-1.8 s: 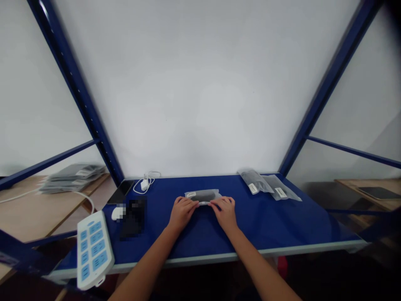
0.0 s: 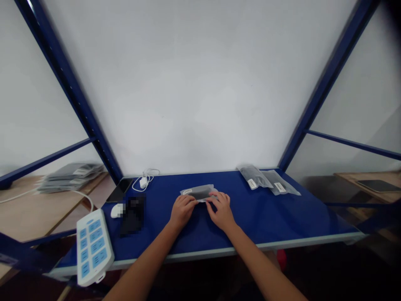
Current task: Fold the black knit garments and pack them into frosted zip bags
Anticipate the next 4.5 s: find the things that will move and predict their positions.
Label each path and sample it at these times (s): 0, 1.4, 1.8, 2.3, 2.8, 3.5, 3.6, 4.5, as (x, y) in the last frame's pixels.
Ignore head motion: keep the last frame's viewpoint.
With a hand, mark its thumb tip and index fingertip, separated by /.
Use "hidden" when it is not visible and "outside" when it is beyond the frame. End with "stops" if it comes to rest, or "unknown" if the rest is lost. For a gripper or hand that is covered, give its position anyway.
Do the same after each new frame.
left hand: (195, 202)/(198, 203) (195, 201)/(198, 202) (191, 198)/(194, 198) (191, 198)/(195, 199) (198, 205)/(201, 205) (201, 209)/(204, 208) stops
right hand: (209, 202)/(207, 200) (211, 199)/(209, 199) (215, 195)/(213, 195) (218, 195)/(214, 193) (216, 194)/(218, 187) (216, 199)/(215, 195) stops

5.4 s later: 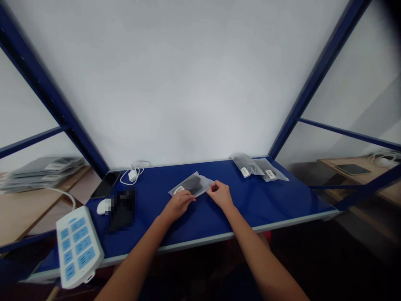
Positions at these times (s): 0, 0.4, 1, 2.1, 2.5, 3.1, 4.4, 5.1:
frosted zip bag with label: (191, 185) (189, 186) (186, 184) (213, 206) (205, 206) (198, 207) (200, 216) (201, 217)
left hand: (194, 199)/(198, 200) (192, 200)/(196, 198) (201, 191)/(202, 194) (202, 185)/(199, 188) (197, 186)/(191, 180) (195, 193)/(197, 197) (196, 202)/(191, 196) (194, 203)/(193, 202)
right hand: (211, 190)/(210, 189) (209, 189)/(207, 186) (209, 188)/(208, 184) (205, 185)/(203, 168) (198, 188)/(196, 171) (201, 195)/(188, 183) (200, 200)/(195, 202) (197, 197)/(194, 201)

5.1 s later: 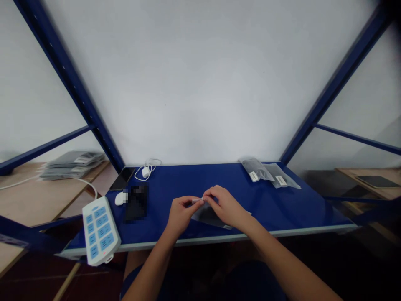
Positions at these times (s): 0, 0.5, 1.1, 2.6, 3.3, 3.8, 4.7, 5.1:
frosted zip bag with label: (210, 216) (214, 215) (213, 216) (207, 203) (206, 190) (206, 190) (202, 199) (202, 200)
black knit garment: hidden hidden hidden hidden (204, 187) (203, 191) (199, 198) (200, 200)
left hand: (203, 201)/(202, 201) (206, 202)/(202, 197) (205, 200)/(206, 200) (200, 193)/(200, 196) (199, 190)/(204, 192) (197, 192)/(202, 193) (192, 193)/(195, 192) (193, 194)/(197, 198)
right hand: (206, 196)/(204, 200) (207, 196)/(203, 198) (205, 195)/(202, 199) (218, 190)/(212, 189) (222, 185)/(221, 183) (221, 192)/(217, 186) (216, 197)/(214, 194) (213, 208)/(208, 200)

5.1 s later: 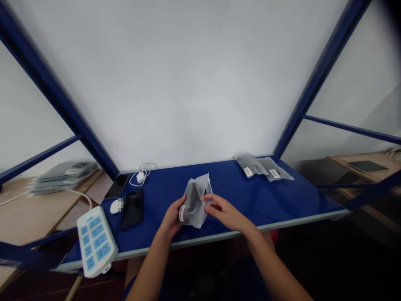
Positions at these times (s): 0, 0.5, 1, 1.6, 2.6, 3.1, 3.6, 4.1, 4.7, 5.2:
frosted zip bag with label: (196, 201) (194, 200) (193, 199) (200, 202) (187, 191) (174, 183) (168, 179) stops
black knit garment: (194, 201) (192, 200) (188, 198) (198, 203) (213, 214) (215, 193) (206, 192) (199, 197) (204, 201) (207, 215)
left hand: (187, 196)/(192, 200) (185, 196)/(190, 196) (183, 196)/(185, 191) (194, 205)/(195, 197) (176, 199)/(175, 198) (185, 186)/(183, 177) (183, 174)/(183, 172) (194, 196)/(191, 186) (228, 210)/(218, 200) (200, 190)/(201, 188)
right hand: (206, 209)/(202, 201) (206, 203)/(209, 194) (209, 202)/(207, 202) (197, 203)/(198, 203) (227, 216)/(223, 211) (225, 200)/(221, 187) (199, 208)/(211, 187) (218, 197)/(212, 192) (231, 194)/(229, 188) (233, 194)/(231, 190)

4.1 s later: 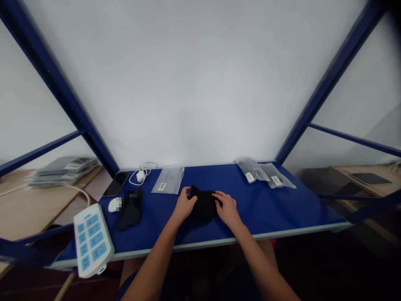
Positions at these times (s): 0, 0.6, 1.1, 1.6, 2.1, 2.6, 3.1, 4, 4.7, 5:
black knit garment: (203, 204) (211, 206) (213, 216) (194, 222) (213, 231) (215, 231) (211, 213) stops
frosted zip bag with label: (251, 171) (251, 171) (251, 171) (251, 171) (251, 171) (251, 171) (251, 171) (233, 176) (220, 205) (210, 194)
black knit garment: hidden hidden hidden hidden hidden hidden hidden hidden (220, 206) (210, 197)
left hand: (194, 199)/(191, 189) (228, 216)/(219, 205) (201, 194)/(202, 192) (164, 224)/(180, 207) (191, 234)/(198, 229) (192, 194)/(193, 194) (208, 208)/(201, 191) (202, 193)/(203, 192) (204, 204)/(206, 209) (189, 191)/(190, 188)
right hand: (218, 202)/(212, 196) (232, 200)/(230, 194) (234, 200)/(232, 195) (220, 219)/(217, 210) (242, 232)/(239, 234) (236, 200)/(232, 196) (215, 207)/(218, 192) (247, 181)/(244, 179) (239, 196)/(238, 198) (239, 203)/(233, 203)

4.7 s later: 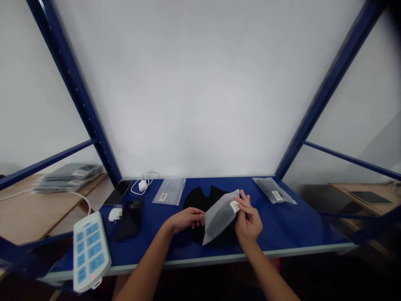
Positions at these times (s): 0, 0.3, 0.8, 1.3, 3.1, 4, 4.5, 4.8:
frosted zip bag with label: (221, 216) (211, 205) (205, 213) (201, 215) (174, 190) (169, 188) stops
black knit garment: (221, 217) (211, 207) (206, 211) (201, 214) (242, 212) (207, 215) (213, 221) (203, 225)
left hand: (206, 215)/(207, 221) (192, 201)/(192, 199) (188, 208)/(188, 208) (180, 208)/(181, 210) (164, 186)/(160, 180) (179, 192)/(178, 188) (195, 222)/(192, 211) (195, 219)/(192, 214)
right hand: (240, 207)/(239, 209) (240, 215)/(234, 215) (192, 207)/(189, 206) (223, 200)/(221, 202) (249, 209)/(241, 205) (198, 213)/(200, 202) (234, 212)/(232, 201) (208, 220)/(207, 215)

